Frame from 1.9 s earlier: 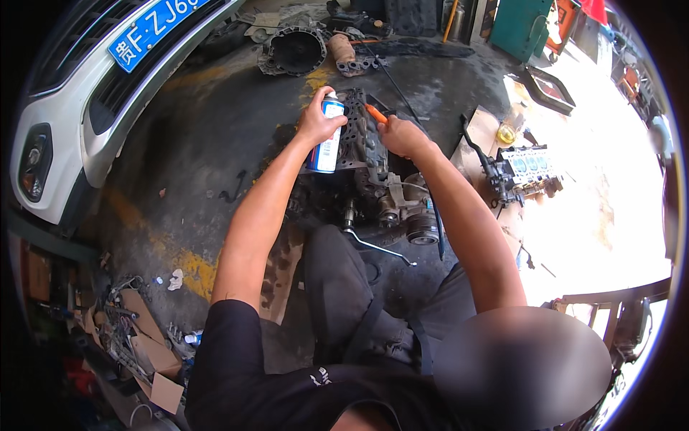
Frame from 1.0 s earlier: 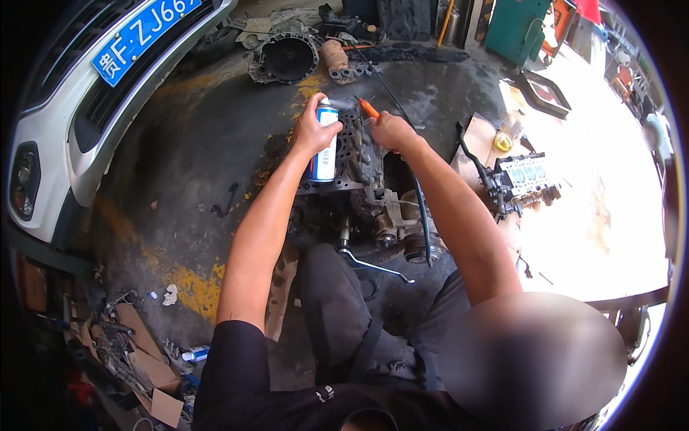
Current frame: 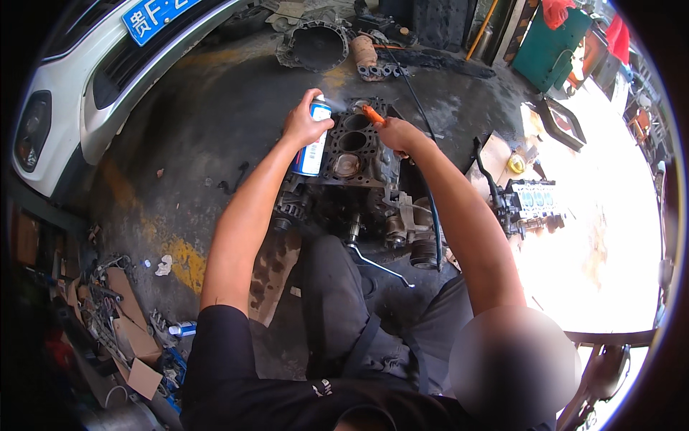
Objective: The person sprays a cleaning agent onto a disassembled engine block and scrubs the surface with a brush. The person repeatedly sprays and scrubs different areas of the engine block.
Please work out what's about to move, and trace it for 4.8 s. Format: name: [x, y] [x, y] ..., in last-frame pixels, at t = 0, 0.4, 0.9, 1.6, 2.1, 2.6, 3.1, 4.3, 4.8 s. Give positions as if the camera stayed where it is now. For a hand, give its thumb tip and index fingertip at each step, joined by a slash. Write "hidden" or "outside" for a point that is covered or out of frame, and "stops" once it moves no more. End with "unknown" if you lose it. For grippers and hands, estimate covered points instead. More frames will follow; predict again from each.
blue and white aerosol spray can: [313, 137] [323, 141] [329, 140] [303, 174] [296, 203] [292, 226] [301, 244] [350, 270] [349, 269]
orange air blow gun with hose: [376, 116] [381, 122] [392, 129] [374, 145] [375, 164] [378, 183] [385, 198] [419, 236] [410, 231]
left hand: [331, 121]/[320, 92] [342, 128]/[332, 99] [351, 126]/[342, 94] [324, 157]/[311, 122] [316, 184]/[301, 149] [311, 206]/[295, 170] [319, 226]/[301, 191] [370, 252]/[357, 220] [366, 253]/[350, 223]
right hand: [375, 121]/[388, 133] [381, 131]/[391, 142] [395, 135]/[405, 150] [377, 154]/[390, 165] [380, 173]/[390, 172] [384, 195]/[396, 200] [394, 208]/[403, 200] [426, 248]/[436, 239] [419, 244]/[429, 234]

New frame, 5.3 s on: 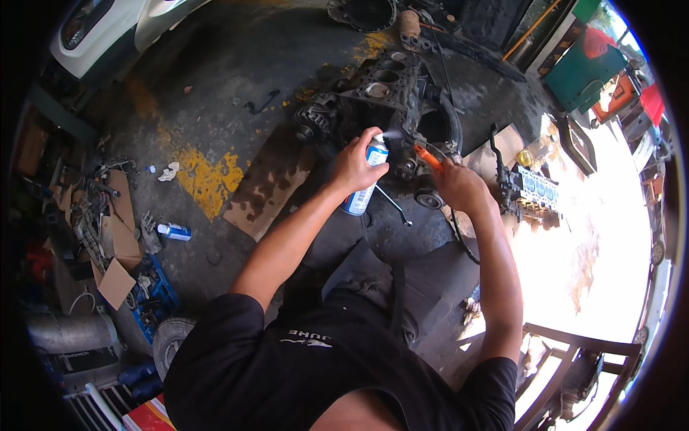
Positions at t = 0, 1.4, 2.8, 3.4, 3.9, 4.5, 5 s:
blue and white aerosol spray can: [366, 176] [320, 166] [331, 162] [338, 160] [362, 184] [351, 196] [347, 190]
orange air blow gun with hose: [430, 159] [382, 141] [386, 142] [393, 132] [416, 149] [405, 164] [402, 162]
left hand: [385, 163]/[379, 131] [336, 152]/[328, 123] [343, 143]/[325, 118] [351, 142]/[332, 116] [377, 170]/[367, 140] [361, 179]/[346, 156] [359, 172]/[343, 149]
right hand: [436, 172]/[446, 171] [386, 152]/[397, 149] [394, 156]/[404, 151] [399, 146]/[412, 144] [423, 163]/[432, 161] [411, 175]/[421, 173] [407, 172]/[418, 172]

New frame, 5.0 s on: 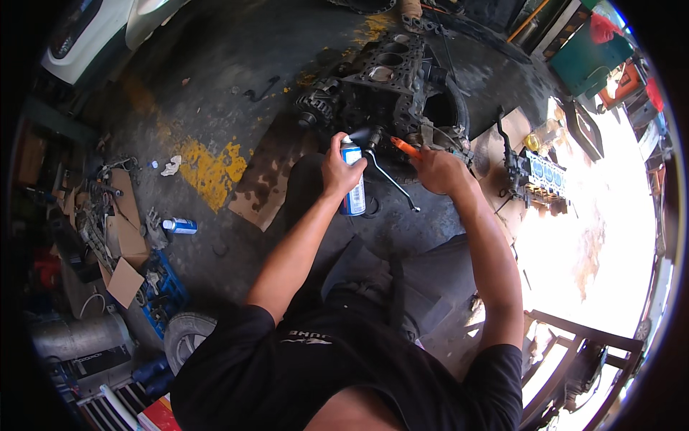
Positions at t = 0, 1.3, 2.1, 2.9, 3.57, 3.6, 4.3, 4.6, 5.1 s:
blue and white aerosol spray can: [352, 178] [374, 173] [352, 171] [364, 166] [345, 142] [346, 140] [357, 97] [360, 94] [359, 84]
orange air blow gun with hose: [407, 149] [428, 144] [410, 150] [416, 143] [419, 126] [423, 123] [420, 84] [411, 80] [410, 72]
left hand: [363, 159]/[346, 136] [388, 158]/[375, 128] [363, 152]/[344, 126] [379, 149]/[362, 121] [360, 123]/[342, 94] [362, 122]/[343, 93] [376, 84]/[368, 55] [377, 81]/[370, 53] [377, 71]/[368, 45]
right hand: [413, 159]/[424, 158] [435, 159]/[446, 157] [416, 156]/[428, 154] [420, 157]/[431, 156] [426, 139]/[437, 138] [429, 136]/[440, 136] [419, 93]/[429, 100] [412, 85]/[422, 97] [409, 77]/[418, 86]

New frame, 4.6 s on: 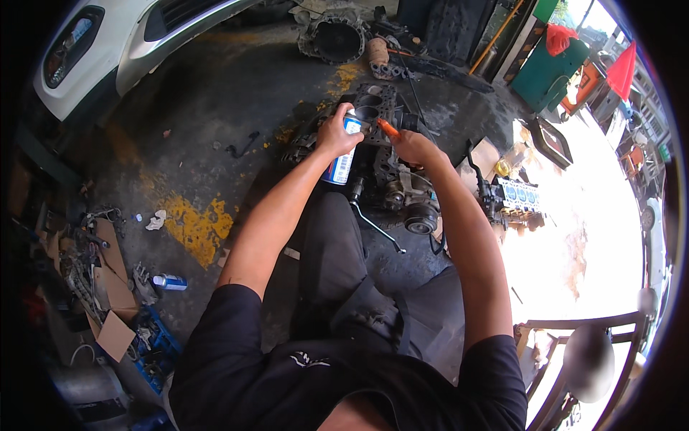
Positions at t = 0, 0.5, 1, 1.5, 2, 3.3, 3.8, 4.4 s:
blue and white aerosol spray can: [343, 148] [342, 137] [341, 131] [351, 117] [354, 117] [356, 110] [326, 131] [262, 227]
orange air blow gun with hose: [390, 130] [388, 122] [391, 113] [397, 108] [397, 105] [393, 103] [393, 102] [387, 97]
left hand: [359, 134]/[351, 107] [358, 124]/[349, 99] [355, 117]/[344, 93] [365, 104]/[354, 80] [369, 104]/[361, 78] [368, 95]/[356, 70] [336, 113]/[312, 89] [267, 214]/[240, 205]
right hand: [392, 135]/[400, 145] [387, 127]/[396, 135] [389, 120]/[395, 134] [396, 115]/[404, 124] [395, 110]/[402, 120] [394, 105]/[399, 119] [391, 106]/[396, 121] [386, 100]/[392, 112]

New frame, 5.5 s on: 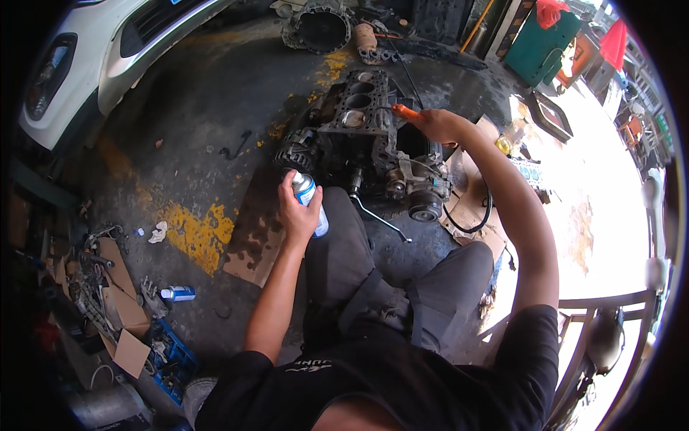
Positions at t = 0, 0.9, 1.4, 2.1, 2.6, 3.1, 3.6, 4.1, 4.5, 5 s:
blue and white aerosol spray can: [310, 205] [302, 210] [246, 266] [248, 280] [249, 283] [253, 284] [247, 286] stops
orange air blow gun with hose: [410, 114] [403, 112] [398, 107] [392, 106] [393, 106] [399, 111] [399, 116] [396, 122] [386, 123] [368, 122]
left hand: [320, 189]/[293, 171] [306, 201]/[270, 184] [250, 264]/[229, 259] [249, 279]/[229, 273] [246, 284]/[235, 276] [250, 281]/[239, 272] [335, 191]/[329, 180] [345, 197]/[341, 186] stops
right hand: [410, 121]/[422, 125] [403, 116]/[416, 119] [401, 114]/[412, 117] [397, 113]/[412, 120] [395, 112]/[408, 120] [402, 112]/[419, 123] [403, 113]/[419, 126] [398, 120]/[412, 134] [390, 122]/[401, 135] [371, 121]/[382, 134]

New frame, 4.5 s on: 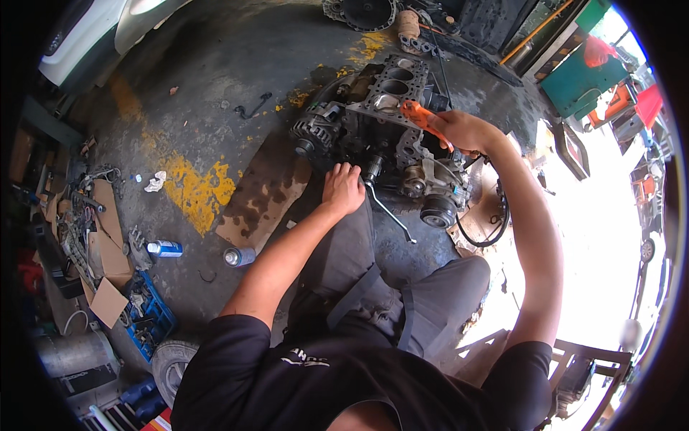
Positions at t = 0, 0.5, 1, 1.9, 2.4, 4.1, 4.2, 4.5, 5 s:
blue and white aerosol spray can: [240, 256] [240, 256] [240, 256] [240, 256] [240, 256] [242, 218] [244, 222] [268, 225] [370, 212]
orange air blow gun with hose: [424, 117] [405, 112] [406, 111] [398, 106] [431, 108] [388, 260] [389, 261] [405, 283] [456, 210]
left hand: [358, 184]/[357, 171] [359, 184]/[356, 172] [355, 183]/[350, 171] [267, 190]/[263, 182] [220, 193]/[217, 184] [244, 185]/[230, 161] [249, 192]/[236, 168] [270, 197]/[255, 171] [390, 200]/[381, 171]
right hand: [429, 118]/[436, 134] [410, 112]/[416, 127] [408, 110]/[414, 125] [400, 103]/[411, 117] [435, 113]/[440, 117] [400, 269]/[402, 262] [400, 268]/[404, 263] [418, 286]/[418, 282] [465, 224]/[468, 218]

